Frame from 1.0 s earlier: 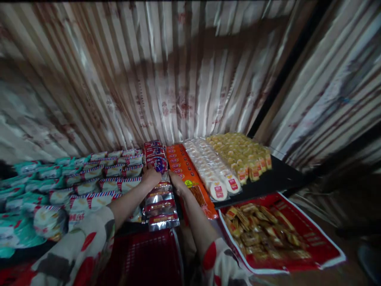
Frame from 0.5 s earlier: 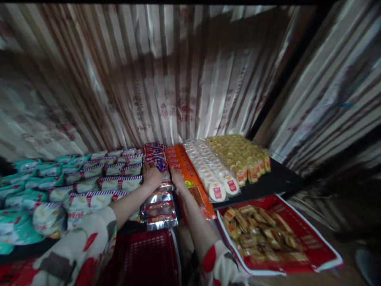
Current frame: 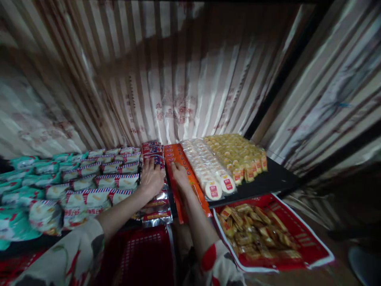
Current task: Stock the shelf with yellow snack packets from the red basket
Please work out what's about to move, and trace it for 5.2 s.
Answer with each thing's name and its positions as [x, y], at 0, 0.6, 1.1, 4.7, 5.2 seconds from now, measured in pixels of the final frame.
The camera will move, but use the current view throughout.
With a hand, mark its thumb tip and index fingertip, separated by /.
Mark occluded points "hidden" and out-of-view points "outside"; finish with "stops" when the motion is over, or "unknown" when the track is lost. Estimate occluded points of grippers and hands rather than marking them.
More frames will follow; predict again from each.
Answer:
left hand: [161, 172]/[159, 166] [185, 223]/[189, 206] [195, 209]/[193, 195] [185, 207]/[180, 191] [195, 208]/[188, 194]
right hand: [173, 163]/[169, 164] [181, 172]/[176, 167] unknown

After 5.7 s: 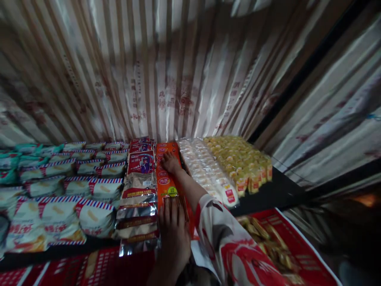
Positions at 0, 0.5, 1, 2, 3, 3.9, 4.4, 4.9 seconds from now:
left hand: [186, 222]/[182, 204] [183, 224]/[181, 206] [187, 224]/[185, 205] outside/[261, 272] unknown
right hand: [163, 160]/[163, 154] [193, 165]/[185, 158] [237, 185]/[227, 178] [329, 233]/[309, 225] outside outside/[352, 203] [250, 176]/[237, 171] [198, 158]/[195, 149]

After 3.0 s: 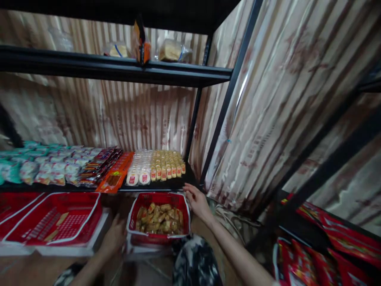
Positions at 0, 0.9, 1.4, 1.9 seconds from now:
right hand: [187, 192]/[182, 190] [175, 170]/[172, 170] [151, 163]/[148, 162] [138, 157]/[141, 153]

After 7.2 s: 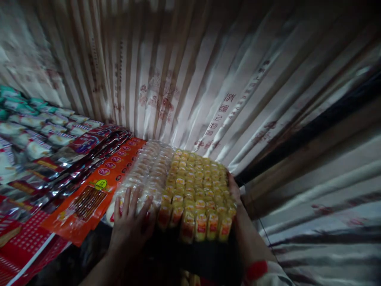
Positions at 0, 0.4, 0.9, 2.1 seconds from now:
left hand: [150, 217]/[152, 199] [149, 218]/[151, 199] [150, 220]/[153, 198] [152, 230]/[152, 206]
right hand: [230, 173]/[223, 171] [233, 173]/[224, 172] [232, 179]/[229, 181] [231, 218]/[232, 206]

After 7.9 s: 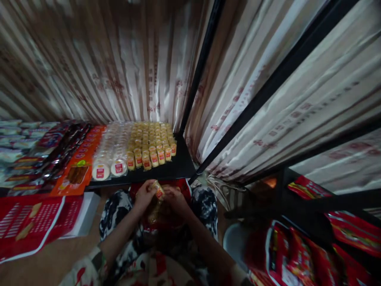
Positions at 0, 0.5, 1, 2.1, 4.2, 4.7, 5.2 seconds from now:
small yellow snack packet with red label: [158, 190] [140, 172] [138, 162] stops
left hand: [156, 187]/[155, 182] [140, 172]/[137, 170] [137, 164]/[135, 162] [139, 163]/[137, 163] unknown
right hand: [161, 196]/[162, 190] [146, 177]/[144, 171] [153, 171]/[147, 163] [153, 172]/[148, 162] [157, 196]/[154, 194] [154, 193]/[153, 194] [148, 193]/[147, 188]

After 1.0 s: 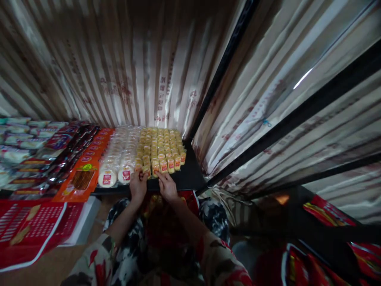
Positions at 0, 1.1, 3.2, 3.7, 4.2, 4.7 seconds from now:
small yellow snack packet with red label: hidden hidden hidden [158, 203] [153, 199] [142, 185]
right hand: [161, 181]/[155, 172] [161, 182]/[156, 171] [162, 207]/[158, 204] [161, 205]/[159, 205] [155, 206]/[154, 199] [148, 196]/[146, 184]

